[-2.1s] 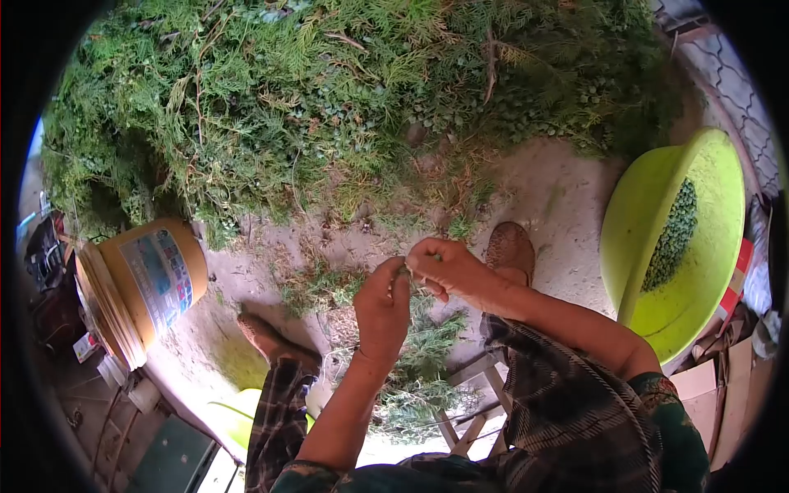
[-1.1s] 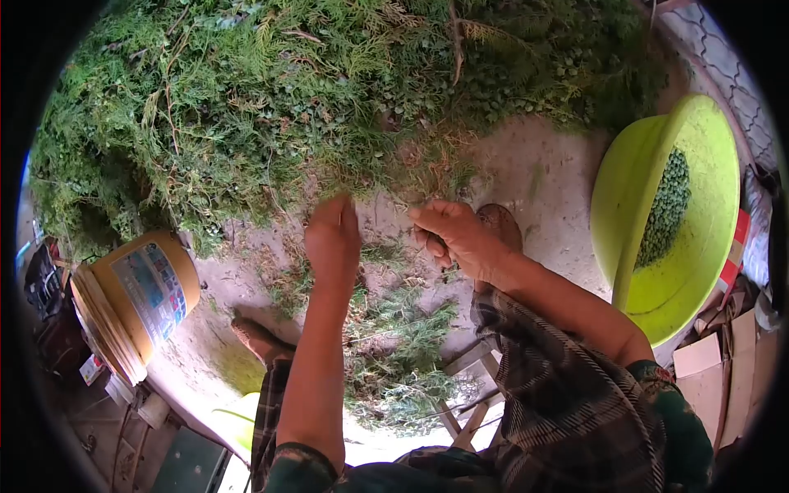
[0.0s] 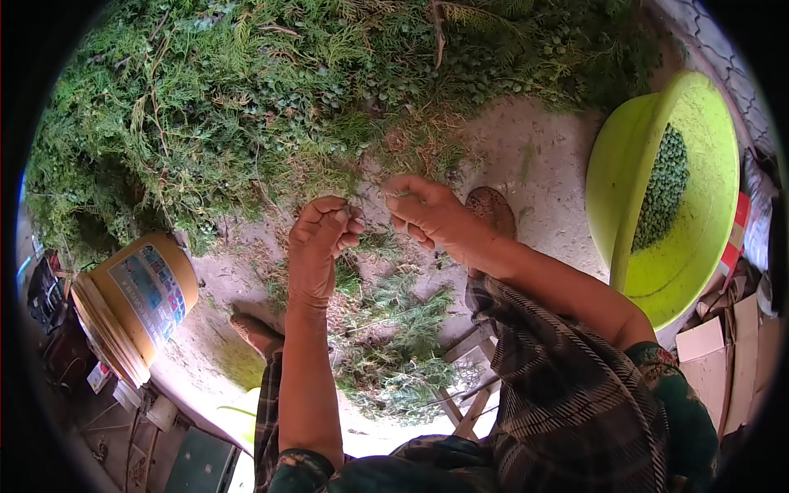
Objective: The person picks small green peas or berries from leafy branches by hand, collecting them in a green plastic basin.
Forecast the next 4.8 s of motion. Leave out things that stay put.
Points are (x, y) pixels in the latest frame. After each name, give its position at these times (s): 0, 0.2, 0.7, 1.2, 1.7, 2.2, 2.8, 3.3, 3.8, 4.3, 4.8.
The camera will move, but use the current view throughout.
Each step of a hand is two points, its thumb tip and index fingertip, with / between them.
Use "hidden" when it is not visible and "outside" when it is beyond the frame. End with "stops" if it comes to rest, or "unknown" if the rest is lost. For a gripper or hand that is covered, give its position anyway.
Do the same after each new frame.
handful of small green berries: (409, 222) (389, 231) (414, 224) (416, 218) (420, 216) (413, 229) (416, 246) (424, 238) (429, 237) (428, 223) hidden
small green cypress sprig: (325, 170) (325, 170) (329, 170) (321, 171) (352, 240) (352, 240) (352, 240) (352, 240) (352, 240) (352, 240) hidden
left hand: (340, 212)/(343, 203) (352, 224)/(360, 215) (333, 191)/(323, 179) (329, 193)/(321, 189) (310, 241)/(309, 243) (363, 229)/(358, 219) (328, 222)/(324, 223) (366, 214)/(359, 205) (328, 173)/(324, 179) (325, 201)/(321, 206) (349, 115)/(334, 98)
right hand: (391, 202)/(387, 203) (376, 223)/(369, 221) (399, 232)/(400, 233) (402, 226)/(403, 230) (402, 223)/(404, 228) (401, 199)/(395, 222) (395, 221)/(395, 234) (404, 214)/(408, 236) (401, 213)/(400, 223) (401, 198)/(404, 203) (491, 154)/(486, 182)

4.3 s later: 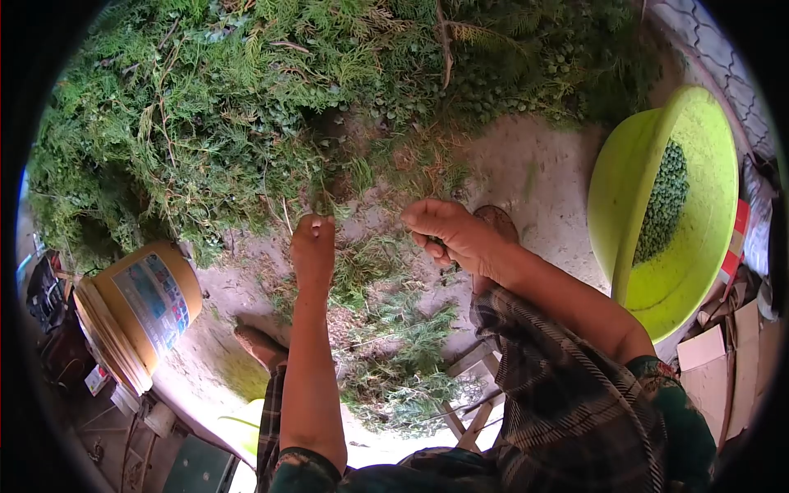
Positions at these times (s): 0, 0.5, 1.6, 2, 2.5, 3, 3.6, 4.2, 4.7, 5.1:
leafy cypress branch with berries: (362, 116) (362, 116) (238, 216) (210, 257) hidden hidden hidden hidden outside outside
left hand: (332, 217)/(328, 222) (358, 133)/(343, 116) (171, 221)/(162, 195) (125, 281)/(115, 243) unknown
right hand: (409, 217)/(411, 222) (500, 180)/(495, 206) (634, 245)/(639, 235) (679, 298)/(695, 238) unknown

